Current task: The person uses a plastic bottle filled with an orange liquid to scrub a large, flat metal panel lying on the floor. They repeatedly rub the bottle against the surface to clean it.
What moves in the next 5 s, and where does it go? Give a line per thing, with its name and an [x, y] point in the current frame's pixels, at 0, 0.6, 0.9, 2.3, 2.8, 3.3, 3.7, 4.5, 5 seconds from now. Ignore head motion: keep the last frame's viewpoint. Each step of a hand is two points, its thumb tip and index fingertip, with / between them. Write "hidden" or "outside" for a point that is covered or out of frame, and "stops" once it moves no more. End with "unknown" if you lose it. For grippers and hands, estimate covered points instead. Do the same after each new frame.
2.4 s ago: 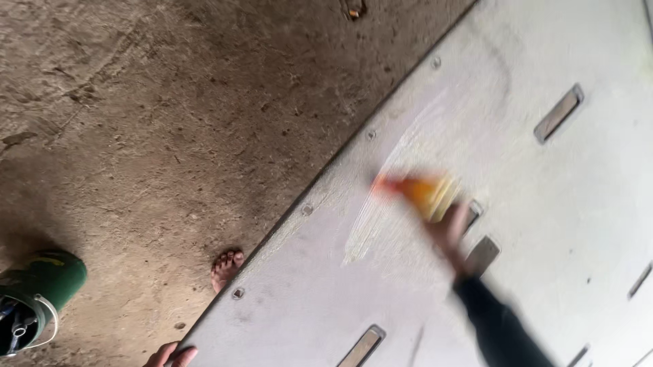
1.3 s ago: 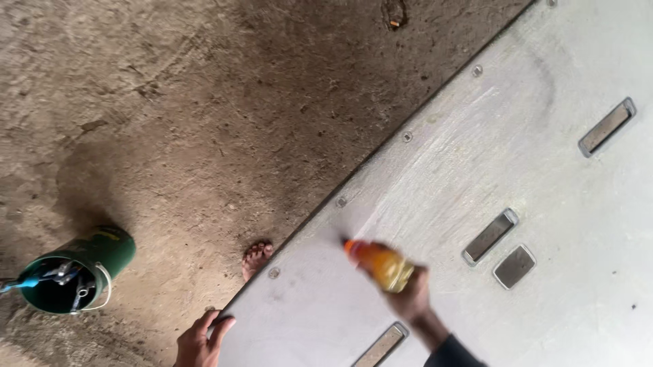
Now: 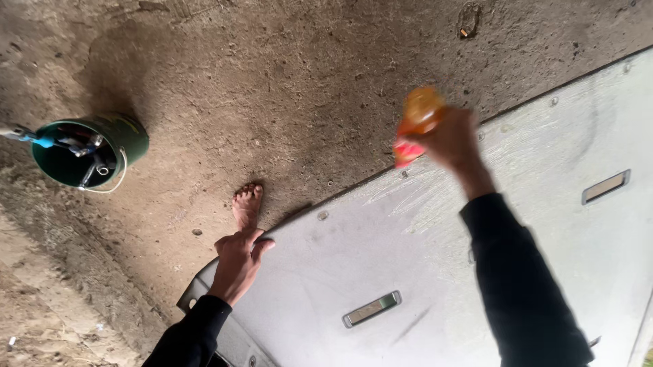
plastic Coca-Cola bottle of orange liquid: [417, 122] [451, 111] [361, 177] [238, 213] [184, 249] [201, 262] [233, 273] [242, 315] [273, 341]
left hand: [271, 243]/[263, 236] [272, 244]/[263, 235] [271, 244]/[263, 233] [210, 315]/[200, 286] [205, 317]/[196, 288] [206, 316]/[194, 286] [216, 341]/[207, 287] [210, 350]/[204, 289] [213, 351]/[201, 287]
right hand: [391, 144]/[407, 126] [442, 125]/[464, 109] [363, 175]/[383, 164] [215, 238]/[225, 215] [178, 264]/[184, 244] [197, 276]/[197, 252] [228, 284]/[232, 260] [227, 319]/[236, 294] [255, 333]/[268, 312]

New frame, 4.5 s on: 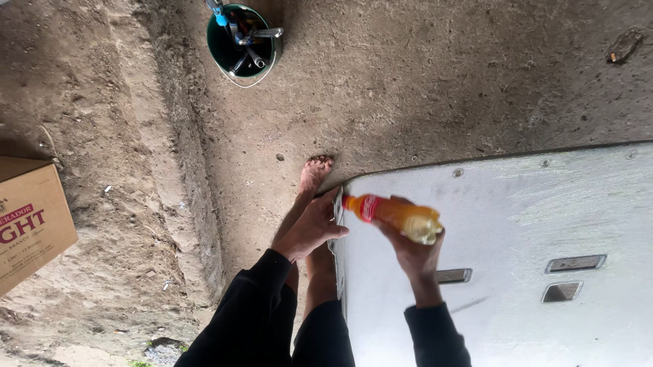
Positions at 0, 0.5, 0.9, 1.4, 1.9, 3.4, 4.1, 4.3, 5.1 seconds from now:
plastic Coca-Cola bottle of orange liquid: [396, 215] [396, 251] [388, 280] [384, 287] [395, 276] [397, 230] [390, 286] [394, 233] [390, 291]
left hand: [348, 237]/[346, 188] [349, 238]/[342, 186] [357, 233]/[346, 180] [353, 217]/[343, 184] [349, 205]/[349, 188] stops
right hand: [381, 214]/[394, 196] [381, 240]/[397, 227] [371, 265]/[384, 250] [368, 281]/[381, 265] [380, 263]/[396, 253] [385, 237]/[401, 224] [379, 268]/[394, 258] [381, 241]/[397, 231] [377, 273]/[392, 263]

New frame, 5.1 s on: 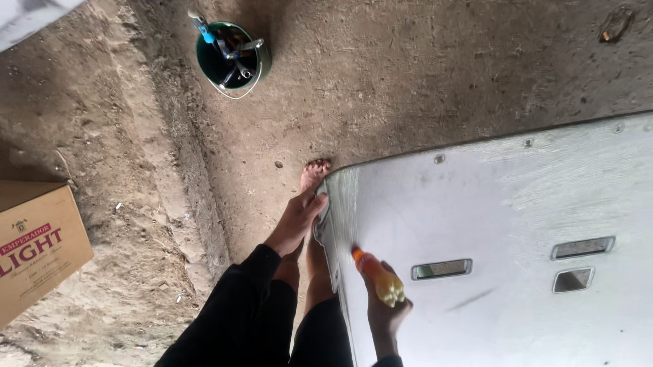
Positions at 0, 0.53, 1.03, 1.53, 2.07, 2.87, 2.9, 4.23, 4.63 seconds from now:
plastic Coca-Cola bottle of orange liquid: [380, 277] [380, 244] [422, 182] [438, 175] [417, 186] [520, 174] [526, 173] [490, 176] [476, 194]
left hand: [325, 192]/[326, 177] [321, 191]/[328, 180] [321, 193]/[329, 185] [319, 194]/[327, 191] [315, 187]/[321, 190] [312, 191]/[318, 197] [313, 191]/[318, 199] [305, 185]/[308, 198] [309, 187]/[316, 196]
right hand: [366, 260]/[380, 249] [370, 250]/[388, 235] [419, 189]/[413, 173] [482, 199]/[460, 165] [479, 203]/[440, 165] [481, 179]/[485, 178] [481, 180]/[485, 178] [550, 206]/[518, 161] [504, 219]/[459, 180]

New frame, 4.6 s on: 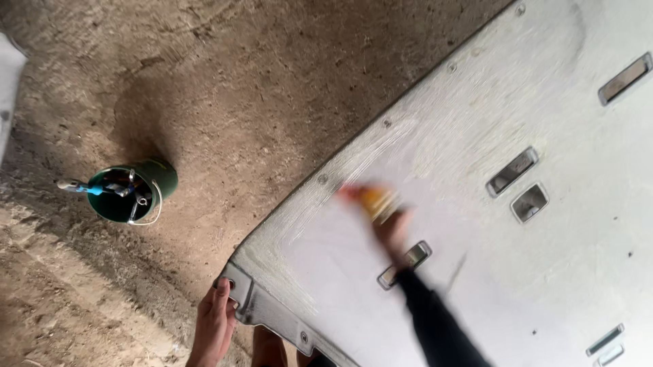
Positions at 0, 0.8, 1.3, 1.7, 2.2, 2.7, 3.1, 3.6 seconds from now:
plastic Coca-Cola bottle of orange liquid: [371, 200] [405, 184] [293, 265] [358, 227] [423, 174] [459, 140] [442, 166] [369, 213]
left hand: [223, 281]/[241, 282] [225, 283]/[241, 291] [224, 275]/[241, 281] [219, 282]/[234, 282] [213, 283]/[230, 284] [210, 279]/[226, 276] [215, 279]/[228, 278] [216, 277]/[230, 275]
right hand: [406, 209]/[354, 195] [404, 218]/[369, 191] [374, 226]/[346, 213] [410, 216]/[374, 195] [427, 210]/[385, 190] [437, 165]/[427, 156] [439, 186]/[414, 169] [398, 227]/[361, 210]

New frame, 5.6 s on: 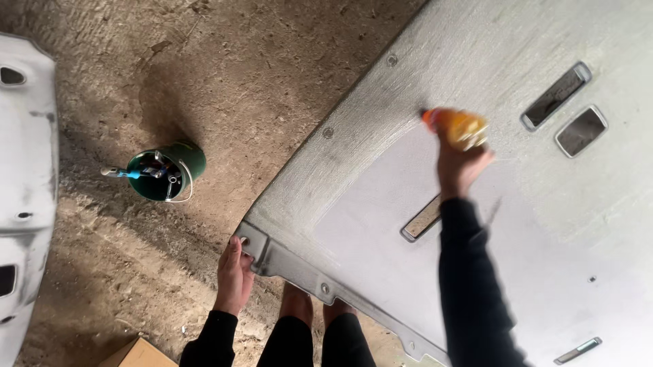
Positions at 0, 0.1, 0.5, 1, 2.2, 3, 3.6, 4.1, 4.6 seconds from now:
plastic Coca-Cola bottle of orange liquid: [456, 126] [374, 209] [412, 174] [397, 187] [514, 366] outside [588, 284] [535, 275] [478, 334]
left hand: [230, 249]/[241, 245] [230, 247]/[243, 245] [229, 247]/[241, 248] [229, 247]/[243, 243] [331, 298]/[330, 302] [399, 357]/outside [386, 335]/[390, 335] [390, 334]/[395, 337] [392, 337]/[397, 340]
right hand: [427, 154]/[425, 149] [426, 201]/[387, 179] [435, 198]/[396, 171] [453, 186]/[404, 157] outside/[512, 346] outside/[568, 354] [569, 282]/[576, 276] [544, 292]/[545, 287] [492, 335]/[484, 317]

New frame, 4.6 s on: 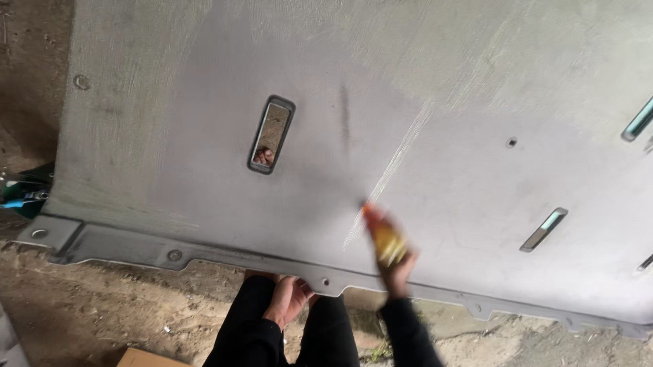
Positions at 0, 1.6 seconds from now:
plastic Coca-Cola bottle of orange liquid: [385, 234] [342, 273]
right hand: [392, 231]/[396, 214] [346, 279]/[354, 260]

